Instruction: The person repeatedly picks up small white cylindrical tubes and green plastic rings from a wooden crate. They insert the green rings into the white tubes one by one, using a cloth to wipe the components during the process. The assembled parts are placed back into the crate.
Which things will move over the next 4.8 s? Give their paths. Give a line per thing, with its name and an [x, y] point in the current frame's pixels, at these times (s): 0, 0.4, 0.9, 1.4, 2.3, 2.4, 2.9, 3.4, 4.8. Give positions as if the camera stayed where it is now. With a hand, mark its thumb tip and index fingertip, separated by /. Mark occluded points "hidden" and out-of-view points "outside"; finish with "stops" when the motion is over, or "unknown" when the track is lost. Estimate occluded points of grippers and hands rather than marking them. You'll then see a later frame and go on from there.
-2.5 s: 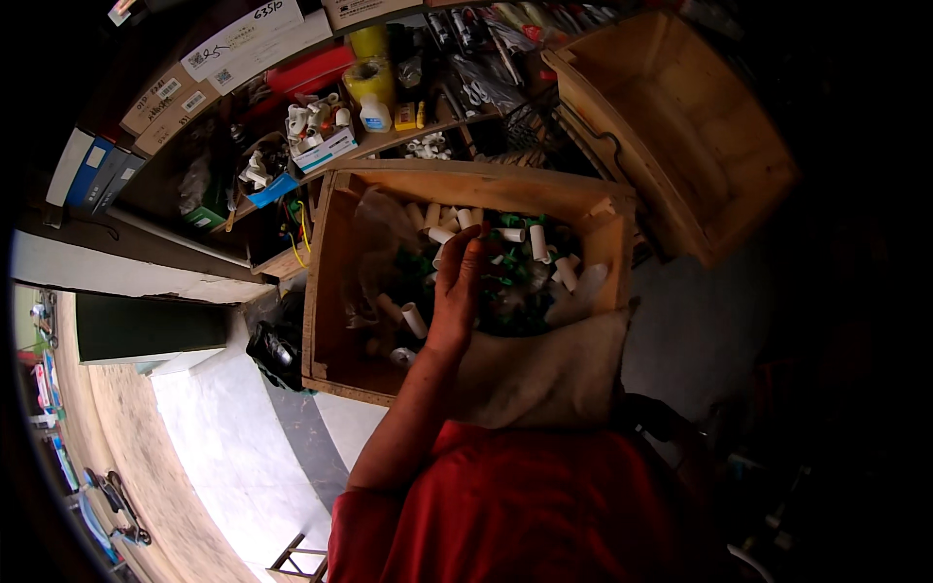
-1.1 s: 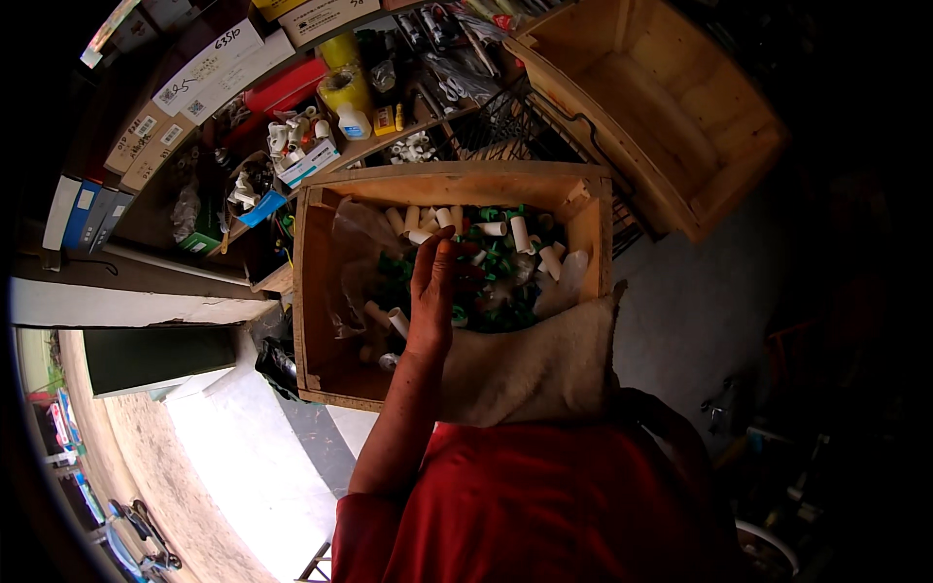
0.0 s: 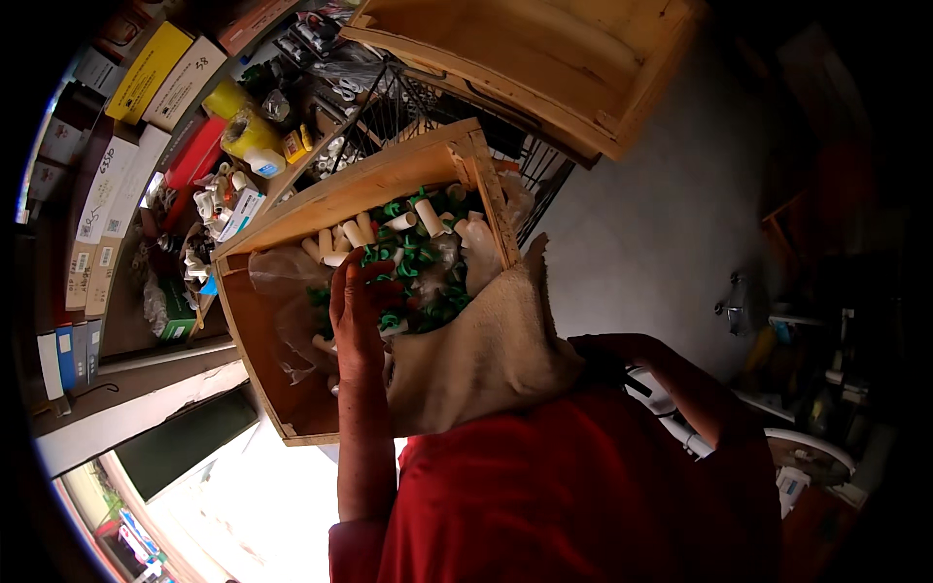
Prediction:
left hand: [351, 268]/[364, 251] [363, 270]/[370, 252] [373, 269]/[379, 251] [335, 272]/[336, 254] [447, 292]/[443, 275] [437, 291]/[432, 276] [386, 279]/[383, 273] [340, 287]/[334, 276] [363, 283]/[350, 264]
right hand: [575, 347]/[565, 356] [575, 347]/[563, 358] [584, 348]/[577, 359] [580, 345]/[567, 356] [567, 268]/[557, 235] [544, 266]/[527, 241] [459, 340]/[466, 326] [462, 342]/[468, 327] [460, 336]/[460, 315]

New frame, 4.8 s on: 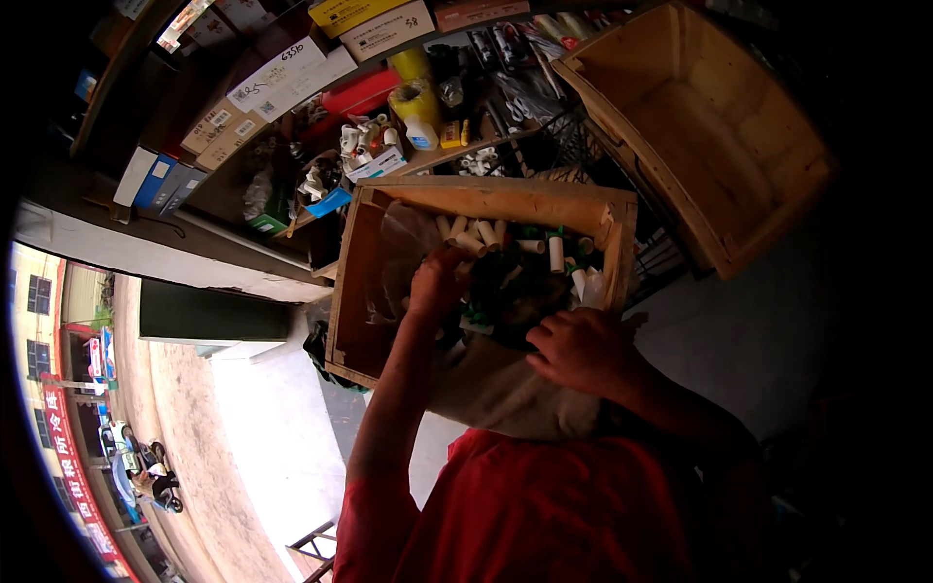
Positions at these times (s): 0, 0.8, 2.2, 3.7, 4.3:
left hand: [469, 278]/[467, 257] [488, 282]/[485, 258] [505, 278]/[512, 262] [509, 287]/[507, 256] [511, 281]/[507, 253]
right hand: [536, 360]/[545, 343] [530, 338]/[529, 310] [530, 246]/[524, 239] [521, 267]/[517, 256] [519, 268]/[511, 239]

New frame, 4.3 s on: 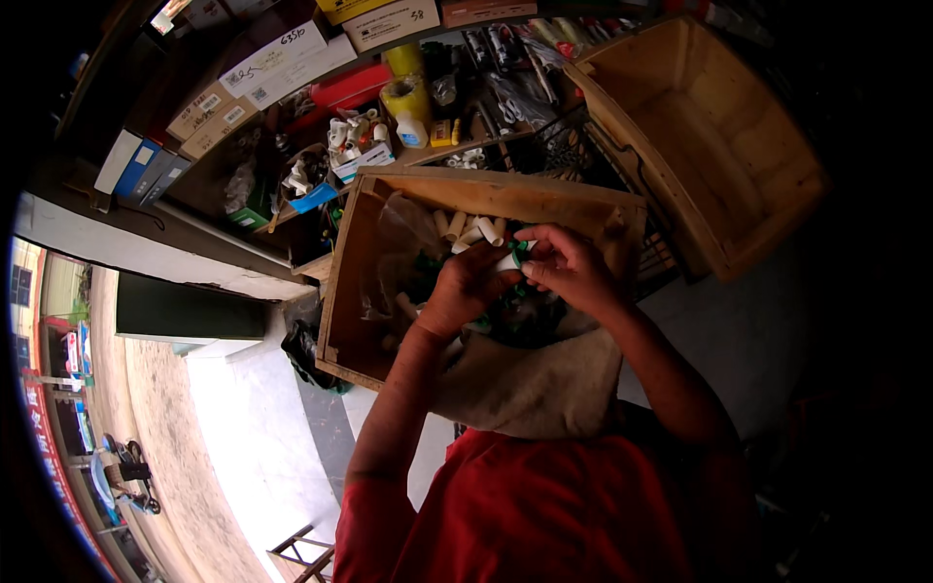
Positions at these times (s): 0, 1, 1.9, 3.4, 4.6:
right hand: [525, 267]/[517, 237] [527, 254]/[538, 273] [527, 258]/[536, 259] [524, 256]/[542, 271] [594, 206]/[570, 205]

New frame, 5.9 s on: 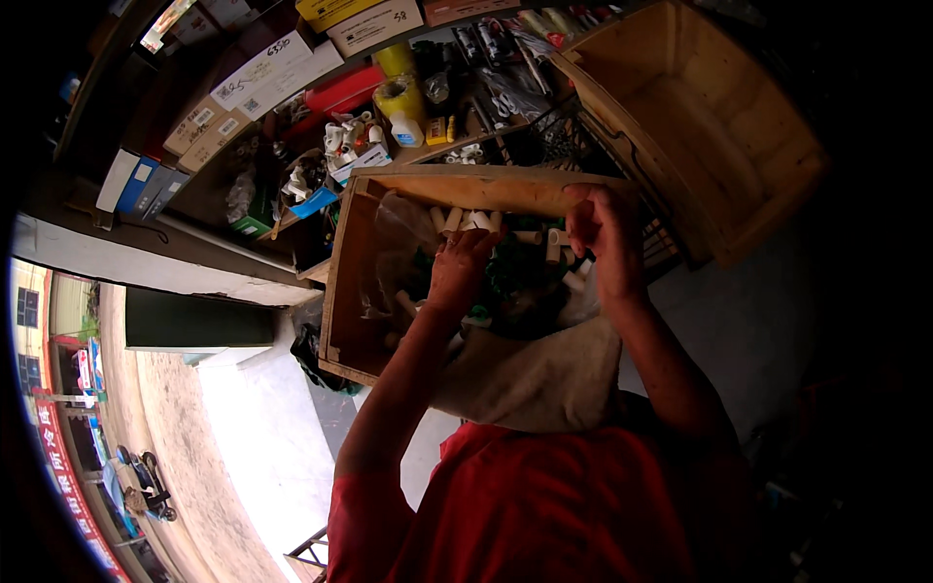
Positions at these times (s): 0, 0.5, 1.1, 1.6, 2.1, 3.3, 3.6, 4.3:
green plastic ring: hidden hidden hidden [503, 264] [507, 257] [533, 219] [534, 220] [517, 241]
left hand: [482, 259]/[498, 238] [489, 276]/[502, 264] [479, 257]/[480, 251] [486, 257]/[488, 248] [491, 255]/[494, 246] [494, 260]/[490, 244] [497, 262]/[495, 243] [500, 261]/[501, 242]
right hand: [604, 190]/[571, 195] [594, 193]/[565, 198] [557, 210]/[542, 211] [516, 275]/[511, 254] [517, 270]/[519, 246] [535, 227]/[526, 210] [539, 217]/[527, 203] [521, 248]/[519, 231]

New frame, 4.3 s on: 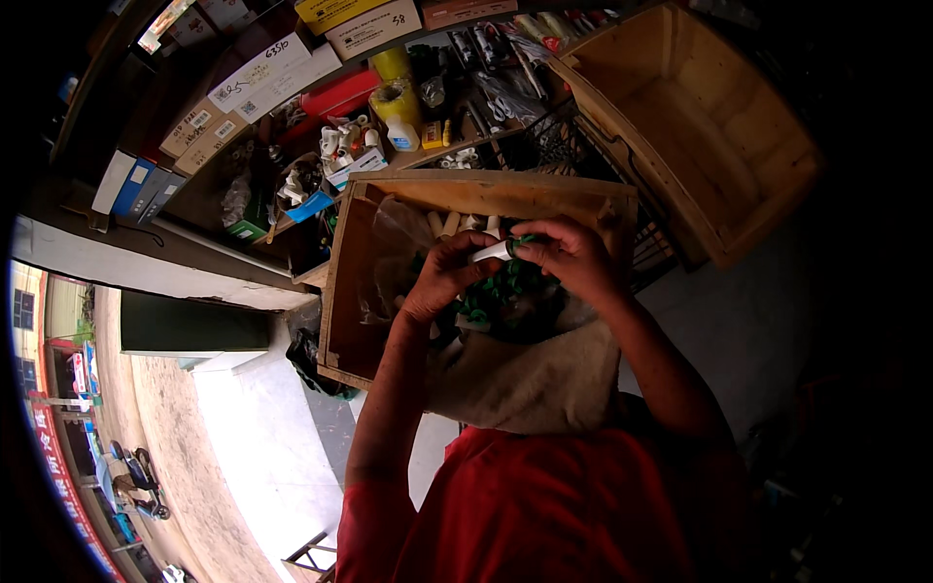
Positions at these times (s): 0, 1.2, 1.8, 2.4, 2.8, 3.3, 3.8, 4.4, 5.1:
right hand: [519, 253]/[517, 236] [522, 265]/[513, 236] [521, 269]/[516, 241] [521, 267]/[516, 241] [517, 261]/[523, 250] [518, 260]/[524, 250] [516, 265]/[519, 230] [522, 251]/[534, 264] [519, 259]/[522, 241]

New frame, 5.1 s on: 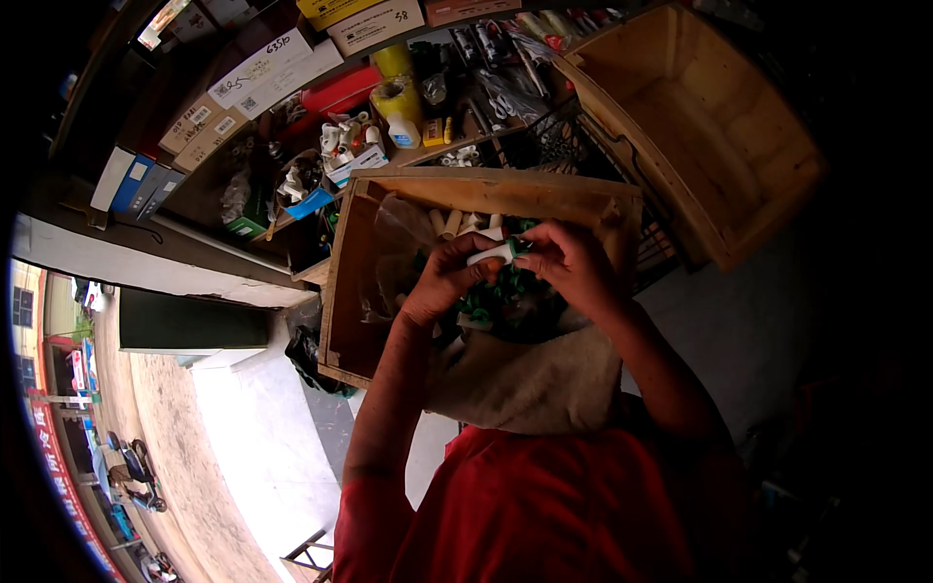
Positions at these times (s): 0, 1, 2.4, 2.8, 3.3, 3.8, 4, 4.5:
white plastic tube: [491, 255] [544, 302] stops
left hand: [496, 264]/[499, 254] [548, 313]/[555, 294] [476, 237]/[472, 229] [502, 267]/[508, 247] [515, 280]/[505, 260] [496, 235]/[510, 240] [497, 244]/[510, 250] [507, 245]/[515, 243]
right hand: [521, 259]/[524, 241] [592, 197]/[564, 211] [603, 193]/[570, 210] [600, 196]/[567, 212] [596, 196]/[567, 211] [520, 258]/[525, 234] [519, 261]/[526, 235] [527, 255]/[524, 231]

